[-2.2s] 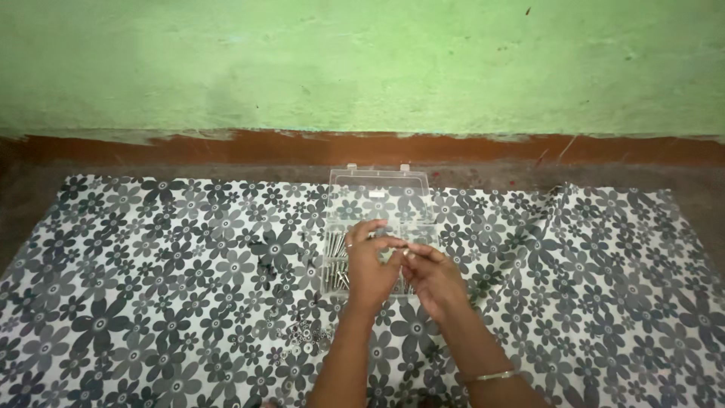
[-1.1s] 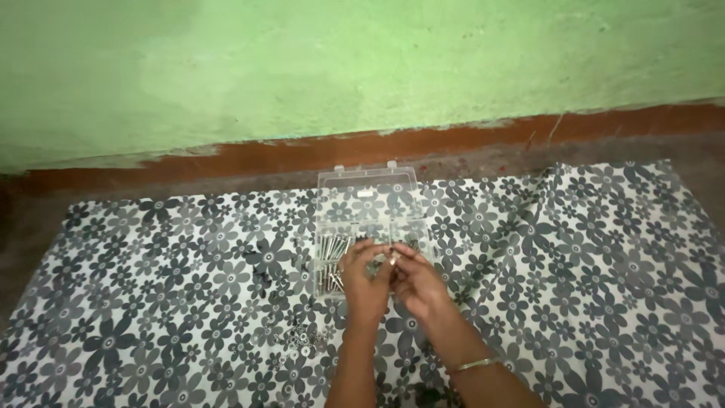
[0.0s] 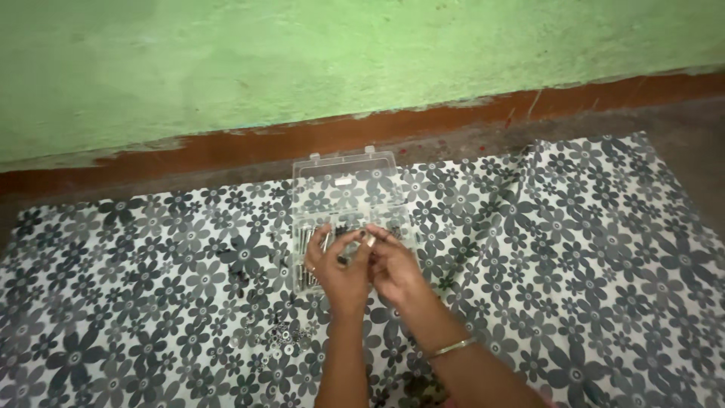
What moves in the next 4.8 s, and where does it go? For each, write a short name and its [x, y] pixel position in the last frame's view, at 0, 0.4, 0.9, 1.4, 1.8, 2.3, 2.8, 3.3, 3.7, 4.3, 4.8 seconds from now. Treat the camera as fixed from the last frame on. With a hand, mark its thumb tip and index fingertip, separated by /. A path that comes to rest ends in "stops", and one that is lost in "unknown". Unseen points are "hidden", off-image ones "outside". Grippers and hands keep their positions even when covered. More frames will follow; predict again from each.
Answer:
small black screw: [364, 232] [365, 234] [363, 236] [366, 237] [366, 238] [368, 238] [368, 239] [369, 233] [350, 229] [339, 230] [337, 232]
left hand: [370, 244]/[360, 238] [368, 245]/[359, 240] [369, 243]/[358, 244] [369, 244]/[357, 243] [369, 245]/[359, 243] [372, 243]/[361, 240] [372, 243]/[360, 242] [359, 250]/[326, 239] [358, 269]/[329, 245] [359, 270]/[324, 241] [358, 268]/[324, 240]
right hand: [371, 241]/[366, 230] [370, 240]/[367, 231] [368, 240]/[364, 233] [371, 244]/[366, 231] [370, 246]/[367, 231] [375, 240]/[370, 231] [374, 240]/[367, 231] [373, 237]/[373, 227] [355, 237]/[357, 224] [343, 234]/[343, 222] [341, 236]/[342, 226]

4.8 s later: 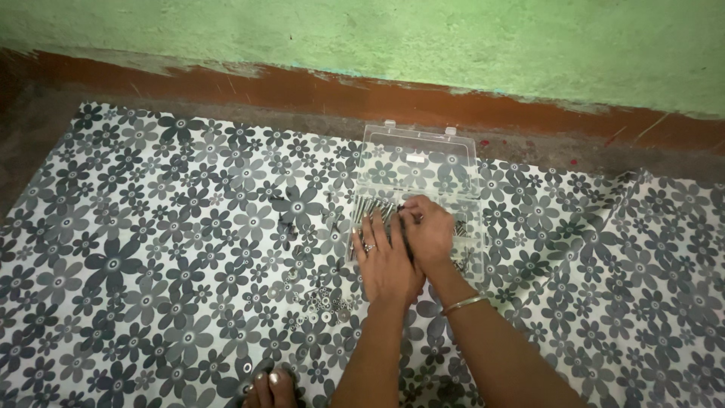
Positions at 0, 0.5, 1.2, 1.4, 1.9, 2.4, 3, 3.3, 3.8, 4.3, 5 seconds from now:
small black screw: hidden hidden hidden hidden hidden hidden hidden hidden [404, 206] [431, 216] [428, 214]
left hand: [419, 250]/[390, 212] [417, 252]/[387, 211] [411, 251]/[387, 211] [413, 248]/[387, 211] [410, 247]/[386, 208] [317, 230]/[309, 225] [280, 231]/[285, 223] [294, 224]/[292, 215] [400, 213]/[401, 206] [421, 221]/[426, 215] [411, 221]/[422, 216]
right hand: [403, 212]/[408, 203] [410, 207]/[413, 201] [403, 211]/[409, 200] [404, 212]/[410, 199] [403, 211]/[408, 199] [339, 209]/[339, 203] [313, 226]/[313, 218] [327, 224]/[324, 215] [405, 215]/[406, 212] [432, 222]/[433, 219] [430, 221]/[434, 217]

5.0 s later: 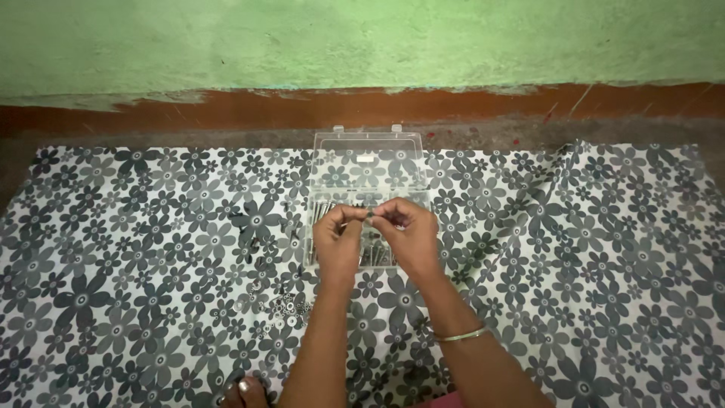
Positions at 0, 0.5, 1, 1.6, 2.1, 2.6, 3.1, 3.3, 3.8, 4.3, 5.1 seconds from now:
left hand: [357, 222]/[365, 216] [360, 221]/[366, 215] [360, 222]/[364, 218] [359, 219]/[357, 216] [355, 219]/[357, 215] [356, 221]/[358, 216] [357, 221]/[361, 215] [350, 225]/[353, 210] [363, 249]/[357, 206] [369, 251]/[356, 209] [371, 255]/[357, 211]
right hand: [373, 219]/[376, 215] [371, 216]/[376, 213] [370, 218]/[375, 214] [365, 217]/[370, 210] [365, 217]/[367, 210] [366, 218]/[369, 212] [367, 217]/[371, 210] [377, 218]/[378, 212] [380, 221]/[376, 215] [376, 213]/[375, 199] [375, 214]/[377, 195]

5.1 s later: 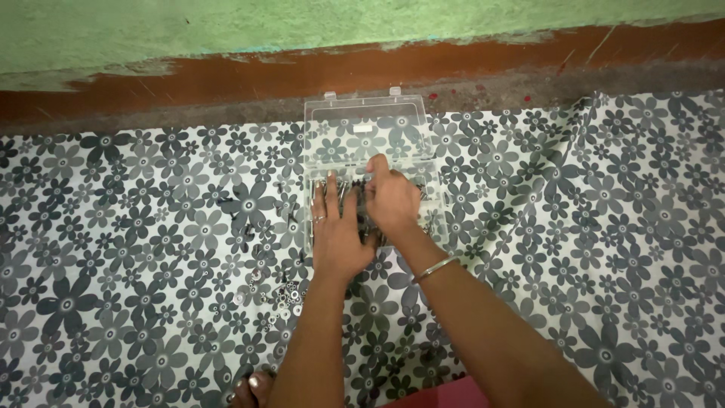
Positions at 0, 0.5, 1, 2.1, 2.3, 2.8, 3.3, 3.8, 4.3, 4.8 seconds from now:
small black screw: hidden hidden hidden [346, 203] [360, 201] [372, 192] stops
left hand: [371, 234]/[352, 187] [365, 231]/[347, 187] [280, 240]/[285, 232] [336, 214]/[342, 206] [351, 216]/[356, 207] [360, 210]/[369, 196] stops
right hand: [371, 188]/[373, 168] [368, 189]/[373, 175] [303, 239]/[297, 241] [358, 208]/[351, 194] [369, 209]/[366, 199] [376, 198]/[375, 190] stops

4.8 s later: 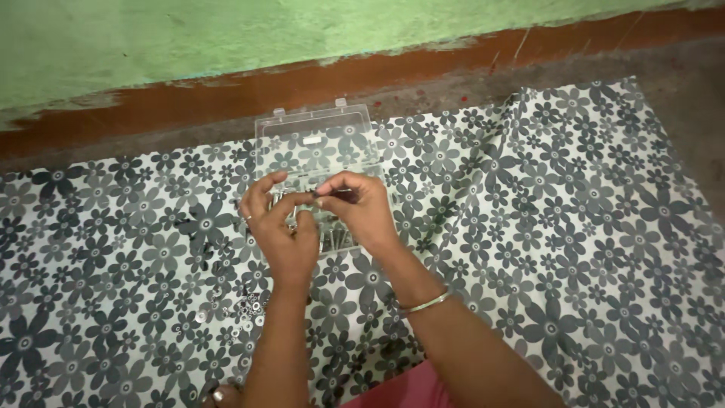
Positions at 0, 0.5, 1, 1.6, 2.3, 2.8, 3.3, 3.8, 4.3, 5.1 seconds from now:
small black screw: [316, 195] [316, 195] [316, 194] [335, 182] hidden hidden hidden hidden hidden hidden
left hand: [303, 215]/[312, 203] [303, 213]/[315, 203] [304, 213]/[314, 203] [312, 217]/[314, 190] [340, 231]/[309, 191] [342, 232]/[307, 196] [345, 230]/[306, 194] [340, 232]/[303, 193] [229, 247]/[221, 238] [194, 256]/[190, 241]
right hand: [322, 201]/[321, 192] [322, 201]/[322, 194] [321, 199]/[321, 193] [339, 189]/[338, 180] [329, 198]/[327, 194] [323, 194]/[323, 191] [322, 193]/[321, 190] [324, 195]/[316, 187] [251, 227]/[247, 222] [246, 245]/[240, 241]

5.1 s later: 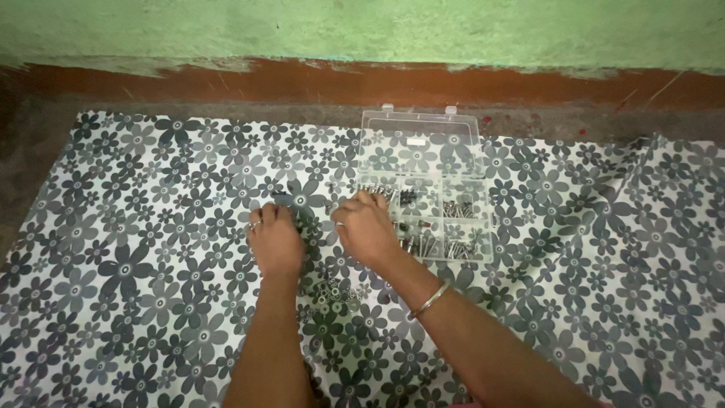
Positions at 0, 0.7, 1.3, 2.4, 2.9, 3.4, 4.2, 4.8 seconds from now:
small black screw: hidden [407, 196] [425, 201] [424, 204] [423, 205] [422, 205] [423, 207] [442, 194]
left hand: [285, 226]/[284, 211] [400, 204]/[401, 199] [420, 208]/[421, 199] [417, 212]/[419, 207] [417, 214]/[421, 208] [417, 214]/[420, 208] [418, 215]/[423, 208] [417, 214]/[418, 200]
right hand: [340, 228]/[335, 223] [408, 206]/[408, 194] [428, 210]/[428, 197] [426, 211]/[427, 206] [426, 212]/[428, 206] [425, 213]/[426, 207] [424, 214]/[425, 208] [441, 200]/[445, 195]

